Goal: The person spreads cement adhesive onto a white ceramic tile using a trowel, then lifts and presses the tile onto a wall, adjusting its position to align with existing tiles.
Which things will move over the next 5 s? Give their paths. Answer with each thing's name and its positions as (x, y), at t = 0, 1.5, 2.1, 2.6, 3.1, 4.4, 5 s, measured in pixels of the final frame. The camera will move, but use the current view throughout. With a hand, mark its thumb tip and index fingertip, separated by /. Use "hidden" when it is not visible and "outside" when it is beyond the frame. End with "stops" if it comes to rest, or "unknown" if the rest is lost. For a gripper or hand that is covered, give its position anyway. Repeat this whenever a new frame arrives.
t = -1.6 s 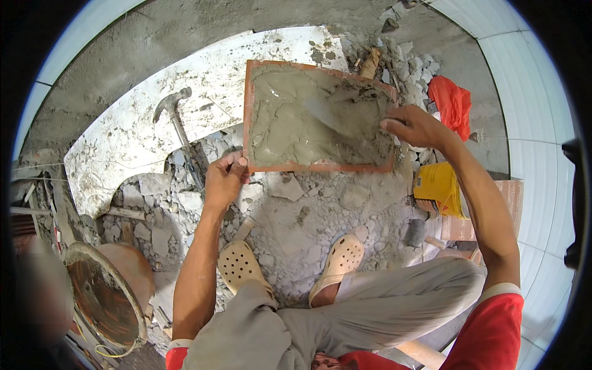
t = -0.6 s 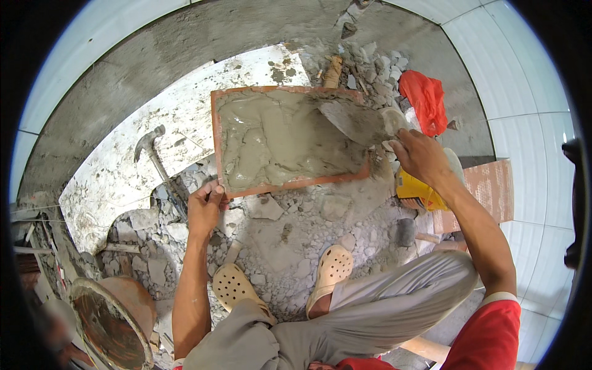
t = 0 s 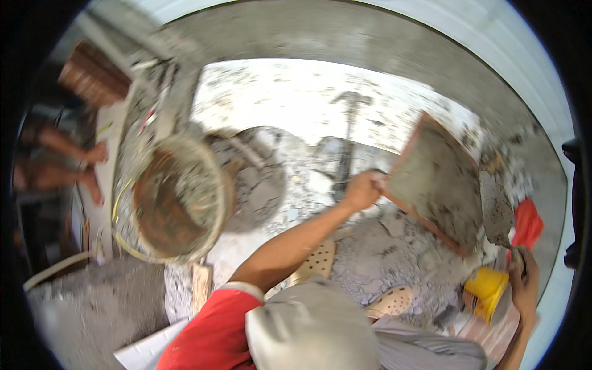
trowel with wooden handle: (500, 227) (238, 219) (238, 219) (207, 205) (126, 131) (99, 130) (99, 130)
orange cement bucket with yellow handle: (178, 199) (178, 199) (207, 220) (180, 210) (129, 168) (119, 168) (119, 168)
left hand: (378, 187)/(385, 181) (354, 208)/(355, 197) (134, 256)/(133, 253) (63, 195)/(92, 188) (37, 179)/(46, 175) (383, 148)/(380, 147) (387, 157)/(391, 157)
right hand: (513, 269)/(516, 249) (487, 236)/(488, 230) (492, 235)/(493, 231) unknown

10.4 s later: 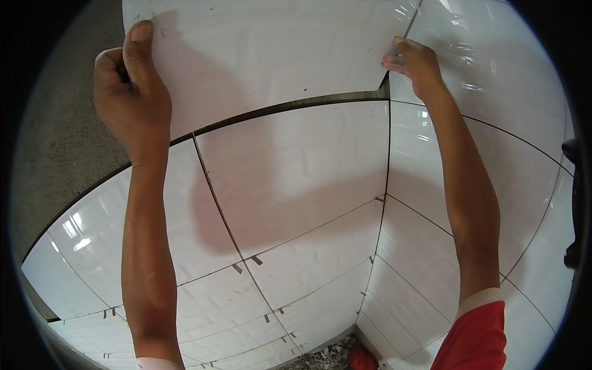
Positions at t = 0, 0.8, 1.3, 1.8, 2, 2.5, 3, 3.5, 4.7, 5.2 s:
white ceramic tile with cement-coated terracotta back: (273, 39) (277, 48) (275, 49) (267, 34) (267, 39) (266, 46) (277, 41) (282, 46) (281, 45) (273, 56)
left hand: (159, 30)/(144, 69) (152, 39)/(147, 71) (158, 38)/(147, 72) (147, 45)/(146, 80) (151, 43)/(144, 83) (155, 39)/(143, 77) (180, 27)/(162, 63) (195, 36)/(176, 78) (182, 40)/(174, 67) (174, 53)/(161, 68)
right hand: (393, 39)/(394, 44) (390, 47)/(388, 51) (386, 44)/(386, 49) outside outside outside outside outside outside outside

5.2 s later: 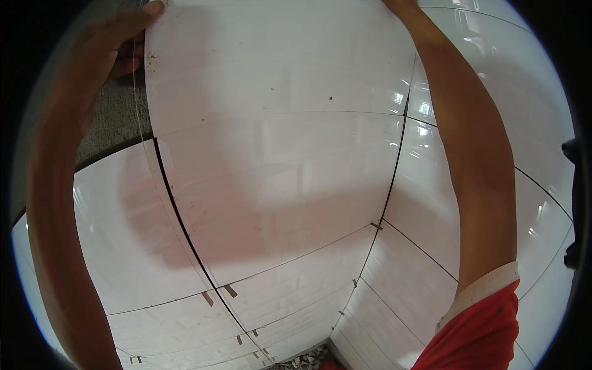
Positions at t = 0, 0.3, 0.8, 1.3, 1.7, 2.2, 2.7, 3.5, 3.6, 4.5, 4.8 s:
white ceramic tile with cement-coated terracotta back: (287, 39) (285, 41) (288, 41) (295, 34) (298, 32) (294, 28) (300, 37) (296, 23) (301, 27) (305, 27) (296, 28)
left hand: (159, 15)/(146, 35) (158, 17)/(141, 33) (172, 28)/(152, 44) (177, 43)/(159, 55) (175, 45)/(158, 54) (165, 47)/(151, 65) (161, 48)/(144, 65) (184, 44)/(175, 59) (184, 45)/(175, 60) (164, 45)/(155, 65) (167, 43)/(156, 63)
right hand: outside outside outside outside outside outside outside (395, 25)/(385, 18) (401, 8)/(385, 8) outside outside

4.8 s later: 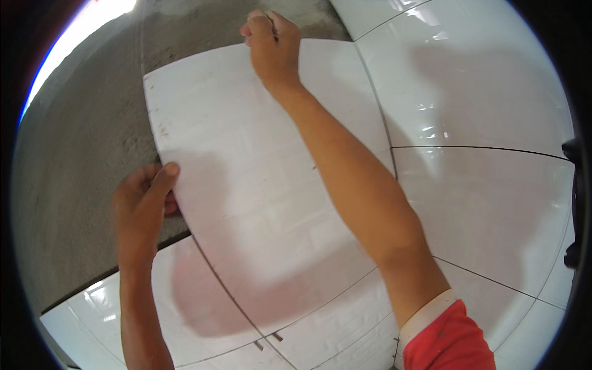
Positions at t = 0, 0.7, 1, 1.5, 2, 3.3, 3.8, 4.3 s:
white ceramic tile with cement-coated terracotta back: (270, 120) (247, 117) (251, 116) (256, 118) (263, 119) (298, 127) (301, 126) (295, 121)
left hand: (175, 164)/(172, 176) (181, 161)/(178, 173) (185, 161)/(181, 175) (188, 191)/(180, 199) (194, 224)/(184, 233) (180, 221)/(153, 241) (181, 220)/(156, 242) (189, 223)/(162, 246)
right hand: (256, 14)/(249, 29) (184, 21)/(182, 40) (187, 25)/(184, 42) (265, 29)/(278, 25) (304, 37)/(317, 33) (354, 85)/(349, 111) (347, 91)/(341, 116) (326, 73)/(319, 98)

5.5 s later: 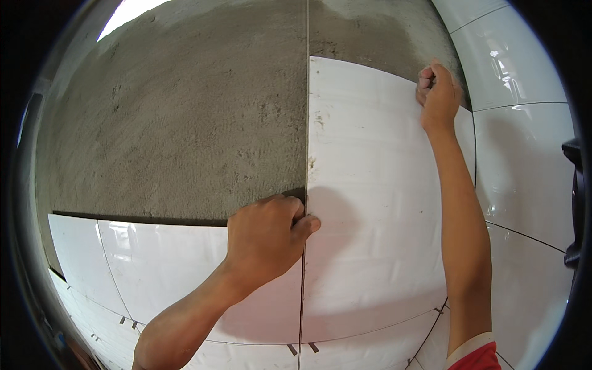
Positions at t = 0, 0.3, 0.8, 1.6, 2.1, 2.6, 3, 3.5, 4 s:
white ceramic tile with cement-coated terracotta back: (393, 153) (392, 152) (394, 152) (397, 151) (390, 157) (385, 166) (389, 167) (401, 173) (392, 158)
left hand: (312, 221)/(289, 232) (314, 222)/(290, 231) (312, 220)/(289, 233) (295, 222)/(272, 232) (293, 217)/(266, 233) (295, 213)/(269, 233) (297, 214)/(262, 232) (301, 213)/(263, 229) (300, 224)/(285, 233)
right hand: (435, 63)/(427, 77) (437, 62)/(430, 71) (446, 59)/(437, 71) (429, 66)/(416, 77) (435, 79)/(443, 85) (436, 82)/(446, 92) (489, 153)/(480, 160) (494, 177)/(480, 183) (494, 164)/(478, 172)

